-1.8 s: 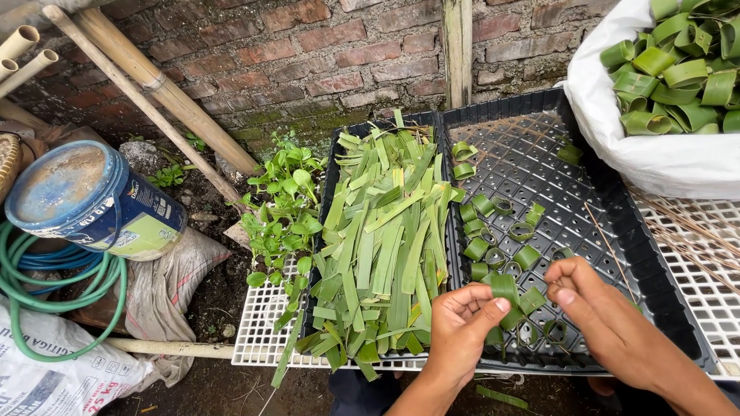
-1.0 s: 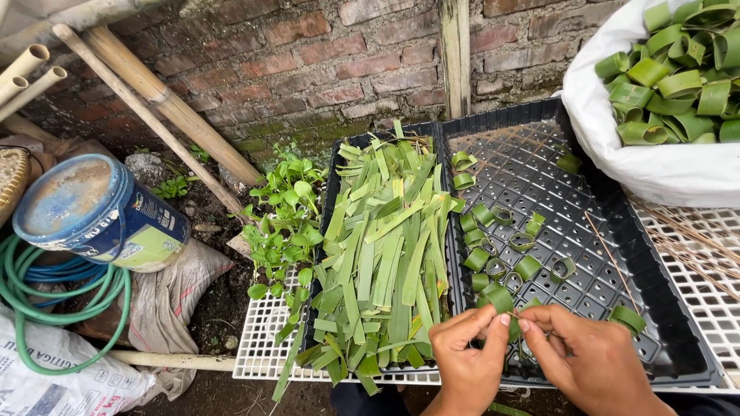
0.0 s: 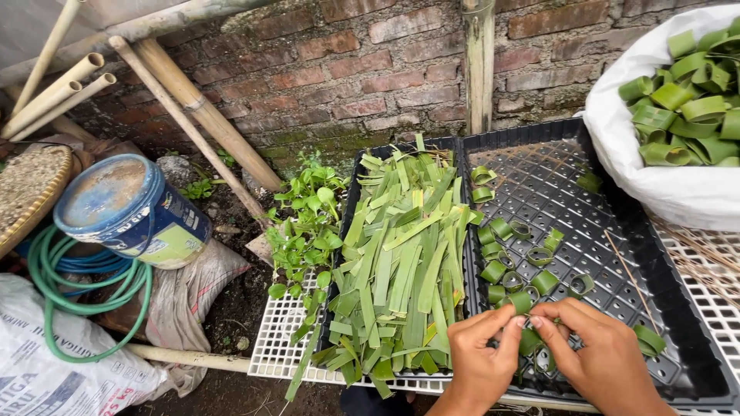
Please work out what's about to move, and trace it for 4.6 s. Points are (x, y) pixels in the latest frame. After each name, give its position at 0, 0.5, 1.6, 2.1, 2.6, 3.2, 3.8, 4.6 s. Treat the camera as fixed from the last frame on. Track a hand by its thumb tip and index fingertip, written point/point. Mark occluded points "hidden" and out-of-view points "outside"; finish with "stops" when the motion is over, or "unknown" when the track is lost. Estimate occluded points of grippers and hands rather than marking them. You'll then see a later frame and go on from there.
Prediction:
green leaf ring: (519, 303) (530, 308) (538, 330) (538, 328) (534, 328) (536, 319) (538, 318) (519, 296)
left hand: (519, 317)/(527, 321) (534, 327)/(532, 306) (536, 344)/(540, 343) (537, 340)/(539, 347) (532, 343)/(541, 338) (529, 332)/(531, 326) (535, 332)/(534, 337) (514, 307)/(512, 279)
right hand: (538, 322)/(535, 319) (541, 331)/(541, 314) (541, 346)/(537, 346) (542, 344)/(544, 350) (540, 347)/(540, 347) (552, 341)/(545, 332) (550, 340)/(548, 334) (571, 310)/(562, 307)

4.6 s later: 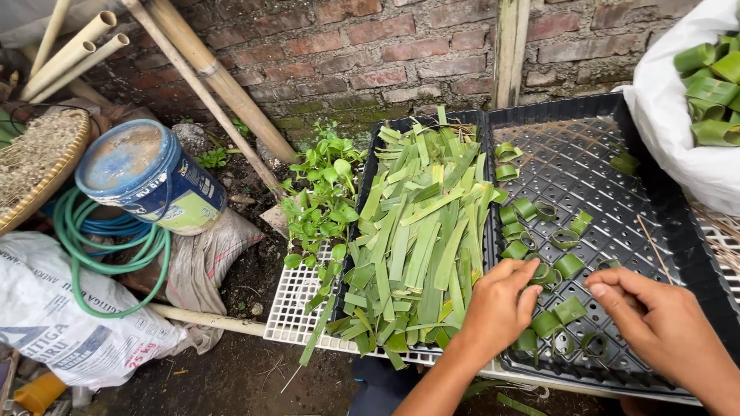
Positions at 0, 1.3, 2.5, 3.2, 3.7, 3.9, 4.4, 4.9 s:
green leaf strip: hidden (514, 282) (539, 319) (536, 292) (540, 291) (541, 290) (527, 282) (537, 288)
short thin brown stick: hidden hidden (593, 310) (597, 312) (599, 310) (602, 307) (589, 305) (552, 309)
left hand: (537, 286)/(537, 258) (512, 280)/(505, 266) (521, 299)/(543, 300) (541, 304)/(536, 310) (549, 307)/(546, 292) (550, 304)/(549, 289) (534, 294)/(537, 281) (544, 300)/(550, 308)
right hand: (597, 293)/(587, 289) (538, 322)/(524, 309) (557, 318)/(536, 318) (549, 311)/(540, 314) (546, 314)/(540, 314) (549, 310)/(542, 312) (599, 301)/(591, 318) (570, 324)/(558, 310)

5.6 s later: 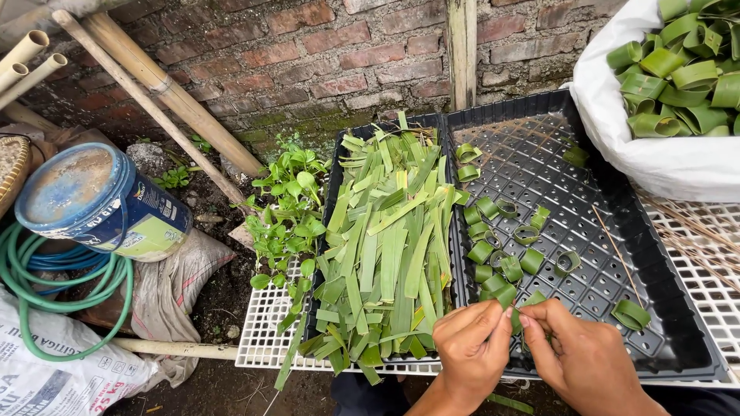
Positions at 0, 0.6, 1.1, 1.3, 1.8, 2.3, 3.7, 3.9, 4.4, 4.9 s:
green leaf strip: (504, 297) (505, 295) (504, 293) (504, 288) (504, 286) (509, 292) (513, 311) stops
left hand: (507, 304)/(508, 317) (496, 305)/(504, 314) (492, 304)/(501, 311) (490, 302)/(502, 302) (496, 302)/(501, 290) (509, 307)/(509, 291) (509, 319)/(515, 318) (511, 321)/(515, 319) (512, 320)/(516, 319) (516, 328)/(519, 324)
right hand: (528, 326)/(527, 320) (525, 321)/(522, 318) (519, 310)/(513, 320) (520, 313)/(517, 306) (517, 307)/(513, 305) (524, 312)/(523, 297) (516, 326)/(520, 332) (516, 327)/(522, 335) (523, 325)/(520, 328) (523, 330)/(529, 337)

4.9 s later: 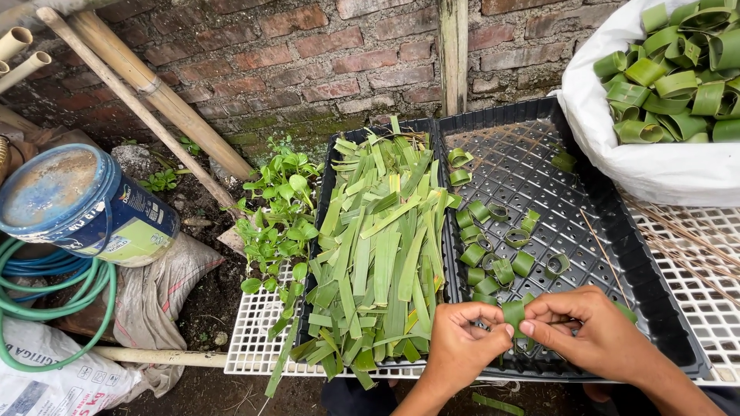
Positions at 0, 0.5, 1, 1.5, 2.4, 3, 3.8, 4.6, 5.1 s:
green leaf strip: (513, 315) (516, 320) (516, 307) (514, 307) (509, 313) (499, 291) (488, 307) (488, 307) hidden
green leaf strip: hidden hidden hidden hidden hidden hidden (364, 257) (473, 299) (479, 297)
left hand: (512, 329)/(515, 325) (516, 331)/(516, 328) (508, 318)/(511, 313) (509, 316)/(513, 314) (503, 320)/(506, 312) (502, 305)/(501, 296) (372, 258)/(373, 265) (474, 291)/(467, 286) (475, 295)/(464, 270)
right hand: (519, 330)/(525, 337) (522, 334)/(519, 341) (532, 323)/(525, 316) (530, 321)/(524, 317) (526, 328)/(522, 326) (537, 313)/(532, 310) (528, 318)/(525, 320) (500, 339)/(486, 321) (507, 336)/(485, 328)

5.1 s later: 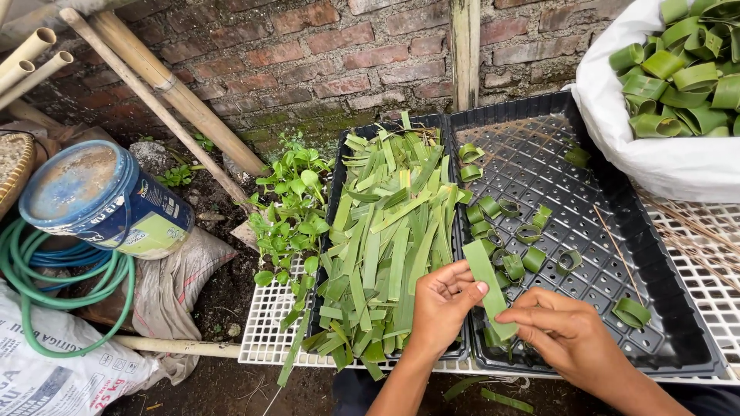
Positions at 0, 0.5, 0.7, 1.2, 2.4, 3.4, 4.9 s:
green leaf strip: (489, 289) (509, 309) (514, 314) (510, 315) (516, 290) (499, 277) (505, 279)
short thin brown stick: hidden (554, 310) (559, 311) (564, 311) (584, 301) (515, 293) (511, 295)
left hand: (485, 286)/(474, 262) (488, 294)/(509, 290) (491, 299)/(512, 299) (491, 299)/(513, 299) (522, 310)/(523, 292) (508, 292)/(509, 289) (508, 294)/(510, 294)
right hand: (517, 328)/(495, 319) (510, 315)/(513, 336) (515, 316)/(508, 331) (516, 319)/(508, 335) (531, 307)/(527, 309) (529, 304)/(522, 298) (518, 306)/(522, 287)

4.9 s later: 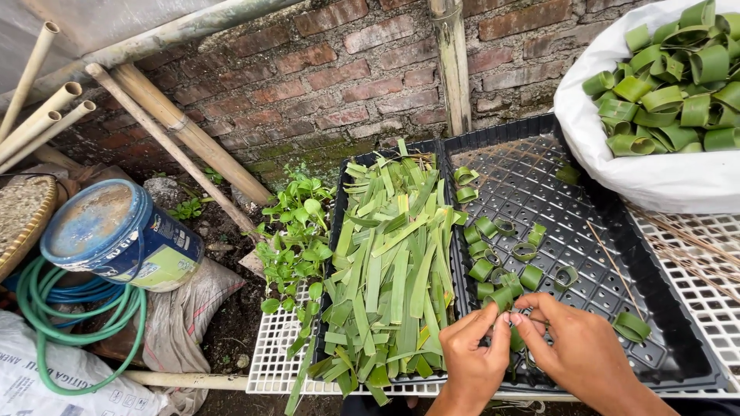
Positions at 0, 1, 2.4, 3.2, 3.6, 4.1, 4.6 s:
green leaf strip: (502, 298) (514, 313) (517, 318) (511, 307) (505, 299) (528, 325) (528, 325)
left hand: (503, 313)/(506, 312) (516, 325)/(516, 325) (512, 328)/(516, 332) (513, 319)/(511, 321) (506, 312)/(511, 306) (403, 281)/(388, 266) (387, 271)/(385, 269)
right hand: (518, 325)/(520, 305) (522, 333)/(525, 336) (531, 335)/(529, 335) (531, 323)/(535, 325) (538, 311)/(535, 305) (541, 303)/(539, 306) (531, 310)/(534, 324)

